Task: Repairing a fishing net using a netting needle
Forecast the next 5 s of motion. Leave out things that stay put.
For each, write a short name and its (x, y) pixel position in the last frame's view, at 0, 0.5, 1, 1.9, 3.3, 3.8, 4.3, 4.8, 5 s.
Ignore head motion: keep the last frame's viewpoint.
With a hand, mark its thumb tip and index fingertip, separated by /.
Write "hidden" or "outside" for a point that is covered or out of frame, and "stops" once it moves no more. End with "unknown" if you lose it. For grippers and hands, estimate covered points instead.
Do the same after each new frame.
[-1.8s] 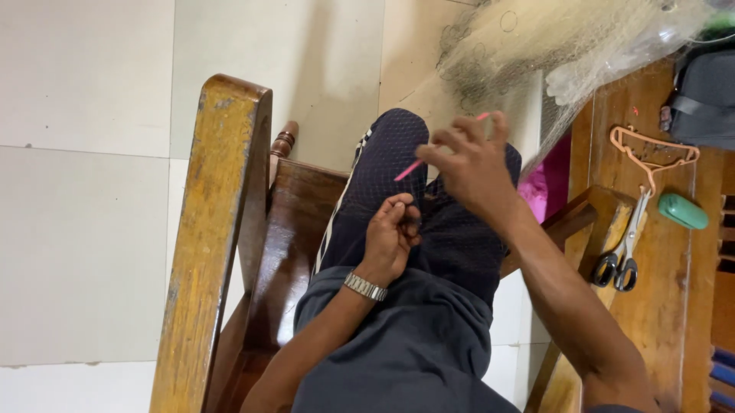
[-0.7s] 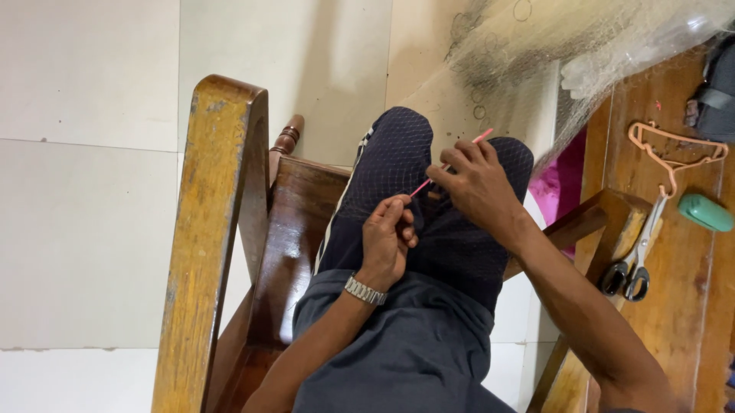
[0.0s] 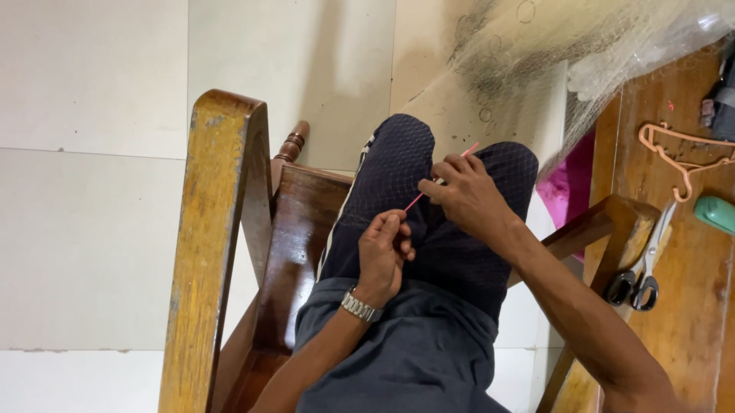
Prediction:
pink netting needle: (440, 179) (424, 190) (420, 195) (418, 194) (428, 187) (432, 182) (420, 189) (402, 197) (388, 211)
left hand: (396, 216)/(403, 215) (387, 222)/(392, 227) (383, 203)/(383, 220) (394, 207)/(398, 206) (398, 207)/(398, 219) (403, 202)/(408, 215) (405, 204)/(408, 183) (387, 215)/(391, 204) (370, 224)/(377, 217)
right hand: (428, 200)/(422, 187) (416, 195)/(414, 193) (415, 198)/(415, 201) (414, 189)/(413, 188) (446, 183)/(449, 177) (451, 178)/(447, 169) (446, 165)/(445, 168) (420, 177)/(420, 179) (433, 179)/(425, 168)

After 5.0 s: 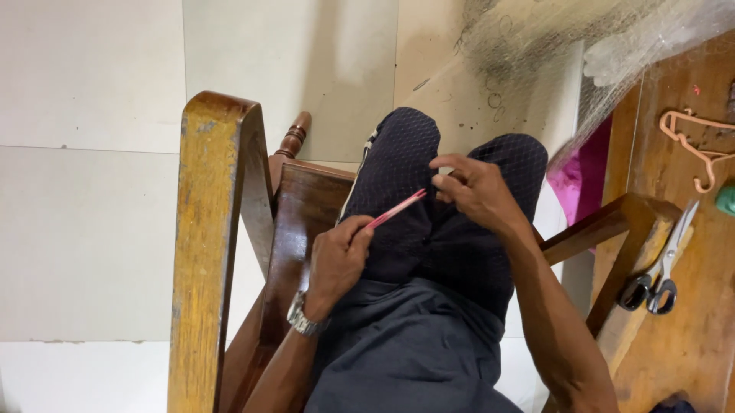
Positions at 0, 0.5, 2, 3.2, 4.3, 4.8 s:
pink netting needle: (390, 213) (398, 231) (609, 357) (534, 383) (498, 238) (491, 199)
translucent nylon fishing net: (523, 67) (546, 75) (555, 77) (556, 76) (565, 77) (565, 73)
left hand: (372, 227)/(379, 219) (382, 246)/(391, 249) (410, 195)/(412, 200) (421, 193)/(425, 198) (425, 208)/(418, 196) (426, 205)/(417, 189)
right hand: (438, 179)/(430, 167) (404, 252)/(394, 241) (589, 362)/(579, 332) (520, 392)/(502, 369) (492, 254)/(496, 232) (485, 197)/(473, 195)

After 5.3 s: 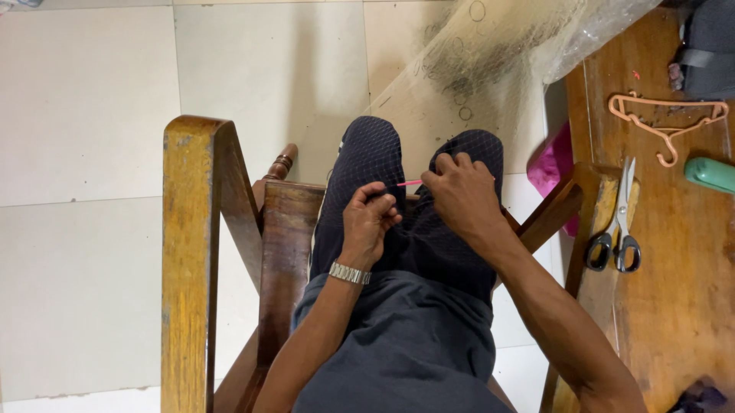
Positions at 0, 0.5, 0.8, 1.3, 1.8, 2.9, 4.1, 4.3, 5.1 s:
pink netting needle: (442, 180) (443, 184) (442, 188) (444, 182) (441, 189) (394, 193) (352, 293) (366, 289) (406, 333)
left hand: (392, 199)/(382, 186) (392, 199)/(382, 188) (391, 200)/(381, 187) (391, 199)/(381, 187) (390, 200)/(381, 188) (362, 209)/(351, 203) (368, 211)/(360, 203) (375, 212)/(365, 205) (386, 196)/(386, 198)
right hand: (437, 183)/(432, 186) (436, 186)/(428, 188) (434, 186)/(427, 191) (433, 183)/(429, 186) (435, 190)/(431, 192) (392, 196)/(397, 195) (347, 298)/(338, 294) (356, 296)/(348, 285) (396, 337)/(388, 324)

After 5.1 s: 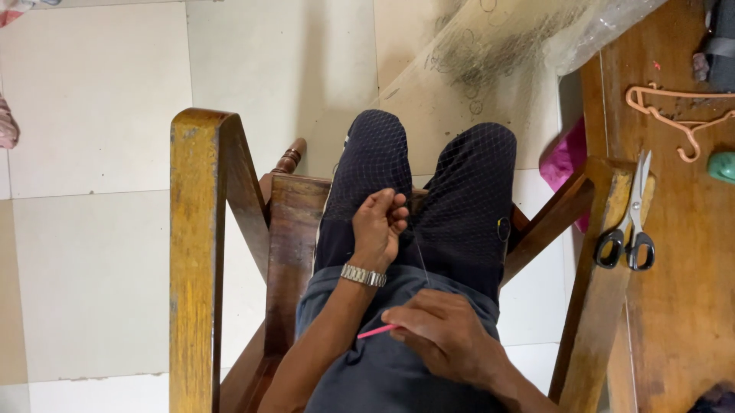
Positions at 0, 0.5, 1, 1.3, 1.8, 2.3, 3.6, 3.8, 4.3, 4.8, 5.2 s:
pink netting needle: (402, 325) (394, 304) (386, 320) (390, 340) (376, 365) (283, 362) (437, 171) (445, 226) (431, 229) (425, 223) (390, 209)
translucent nylon fishing net: (495, 61) (494, 61) (488, 62) (483, 63) (473, 64) (475, 63) (473, 74) (471, 65) stops
left hand: (390, 190)/(390, 192) (381, 182)/(379, 183) (385, 189)/(376, 194) (391, 201)/(377, 202) (393, 209)/(380, 205) (392, 208)/(379, 206) (393, 232)/(381, 220) (395, 224)/(382, 214) (395, 222)/(383, 213) (396, 222)/(385, 213) (402, 219)/(389, 212)
right hand: (392, 328)/(385, 316) (383, 310)/(377, 296) (374, 326)/(368, 312) (376, 344)/(370, 330) (372, 374)/(358, 355) (286, 364)/(264, 345) (429, 165)/(431, 165) (437, 221)/(437, 215) (425, 228)/(424, 223) (417, 219)/(420, 215) (396, 216)/(393, 195)

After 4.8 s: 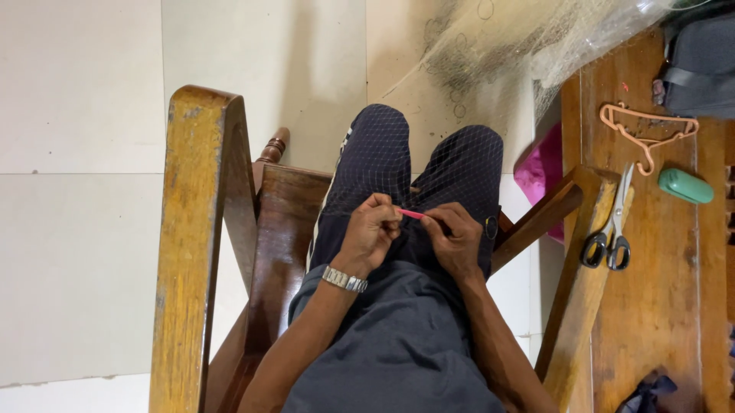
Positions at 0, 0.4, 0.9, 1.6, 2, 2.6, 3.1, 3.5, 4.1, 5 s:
pink netting needle: (430, 219) (399, 204) (426, 170) (286, 395) (249, 383) (186, 279) (437, 173) (433, 202) (420, 203) (406, 209)
right hand: (421, 214)/(425, 211) (405, 211)/(404, 190) (430, 169)/(429, 167) (297, 400)/(275, 392) (271, 372)/(253, 379) (211, 279)/(189, 282) (432, 174)/(425, 173) (437, 201)/(434, 204) (417, 203)/(419, 199) (413, 212)/(412, 206)

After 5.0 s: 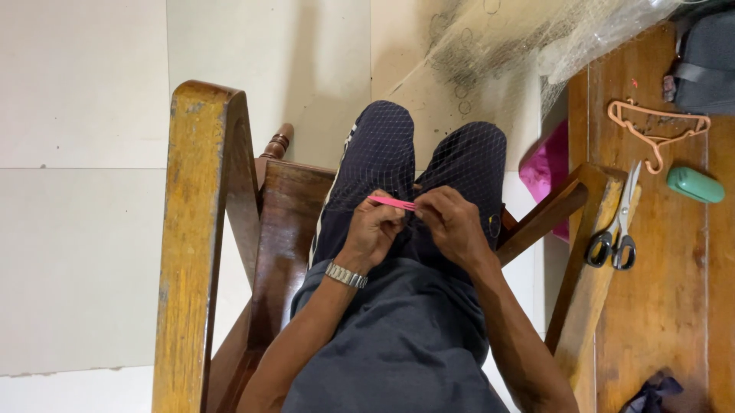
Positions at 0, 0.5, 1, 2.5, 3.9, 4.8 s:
pink netting needle: (409, 206) (397, 204) (391, 197) (434, 235) (402, 284) (411, 321)
translucent nylon fishing net: (490, 62) (492, 63) (491, 64) (513, 59) (525, 62) (519, 63)
left hand: (403, 213)/(391, 207) (401, 213)/(389, 207) (402, 207)/(394, 207) (403, 209)/(392, 200) (405, 197)/(396, 185) (399, 184)/(400, 184)
right hand: (415, 209)/(415, 203) (407, 208)/(401, 204) (380, 200)/(385, 196) (428, 253)/(420, 210) (406, 287)/(398, 276) (415, 324)/(404, 316)

